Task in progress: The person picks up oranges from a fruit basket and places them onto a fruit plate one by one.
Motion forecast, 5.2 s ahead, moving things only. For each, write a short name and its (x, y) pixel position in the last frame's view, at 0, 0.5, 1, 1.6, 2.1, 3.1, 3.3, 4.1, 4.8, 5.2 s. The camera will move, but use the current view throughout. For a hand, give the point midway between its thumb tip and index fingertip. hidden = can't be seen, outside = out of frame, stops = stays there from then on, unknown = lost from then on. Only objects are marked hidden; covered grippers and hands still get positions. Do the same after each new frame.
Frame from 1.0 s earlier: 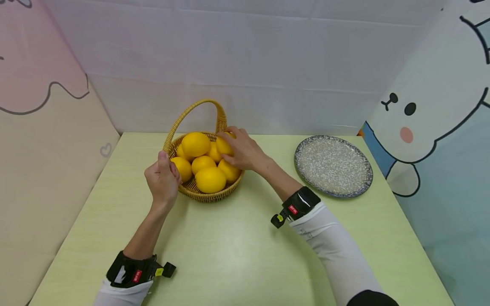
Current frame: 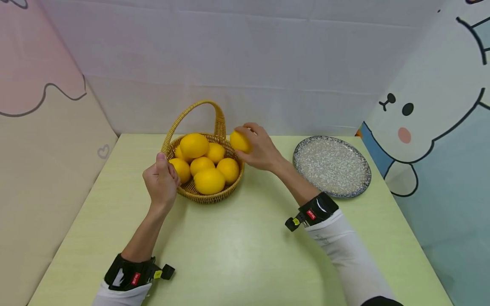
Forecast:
yellow orange: (241, 141) (276, 139) (306, 141) (324, 139) (324, 139) (318, 140) (315, 141) (317, 141) stops
right hand: (235, 142) (270, 139) (301, 139) (320, 136) (320, 135) (314, 134) (312, 134) (295, 138) (233, 166) (209, 181)

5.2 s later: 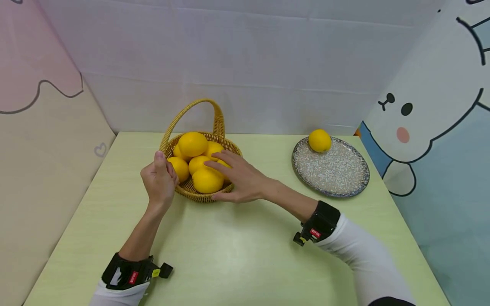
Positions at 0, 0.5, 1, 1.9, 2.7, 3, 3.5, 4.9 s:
yellow orange: (207, 180) (207, 180) (207, 180) (207, 180) (208, 176) (214, 172) (239, 160) (293, 143)
right hand: (208, 180) (198, 183) (199, 184) (200, 184) (200, 178) (207, 174) (232, 160) (287, 141)

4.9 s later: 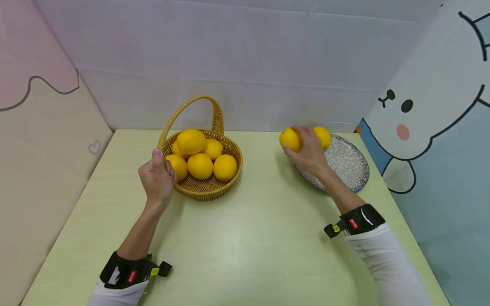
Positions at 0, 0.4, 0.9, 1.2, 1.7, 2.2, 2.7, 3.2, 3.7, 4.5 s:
yellow orange: (292, 140) (304, 141) (306, 144) stops
right hand: (286, 139) (298, 139) (301, 142) (300, 144) (299, 146) (298, 147) (297, 146) (295, 145) (288, 146) (257, 146)

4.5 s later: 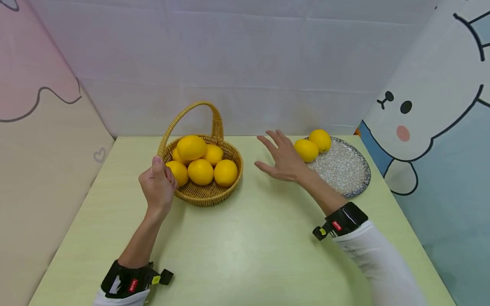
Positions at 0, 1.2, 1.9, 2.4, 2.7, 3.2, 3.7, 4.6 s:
yellow orange: (191, 148) (191, 148) (190, 147) (189, 149) (189, 149) (189, 147) (195, 148) (229, 151)
right hand: (257, 150) (194, 152) (181, 149) (183, 150) (183, 151) (183, 149) (189, 150) (223, 153)

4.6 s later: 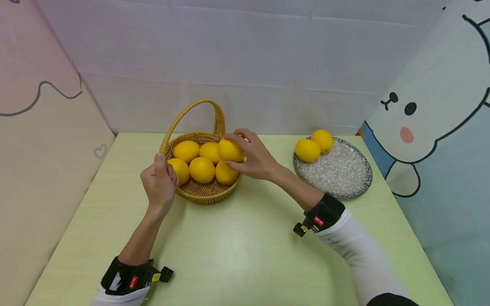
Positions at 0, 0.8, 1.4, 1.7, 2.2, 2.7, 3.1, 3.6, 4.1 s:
yellow orange: (231, 150) (264, 144) (295, 136) (311, 132) (335, 129) (346, 132) (345, 135) (344, 136) (344, 138)
right hand: (225, 151) (258, 145) (289, 136) (307, 131) (332, 125) (342, 127) (343, 130) stops

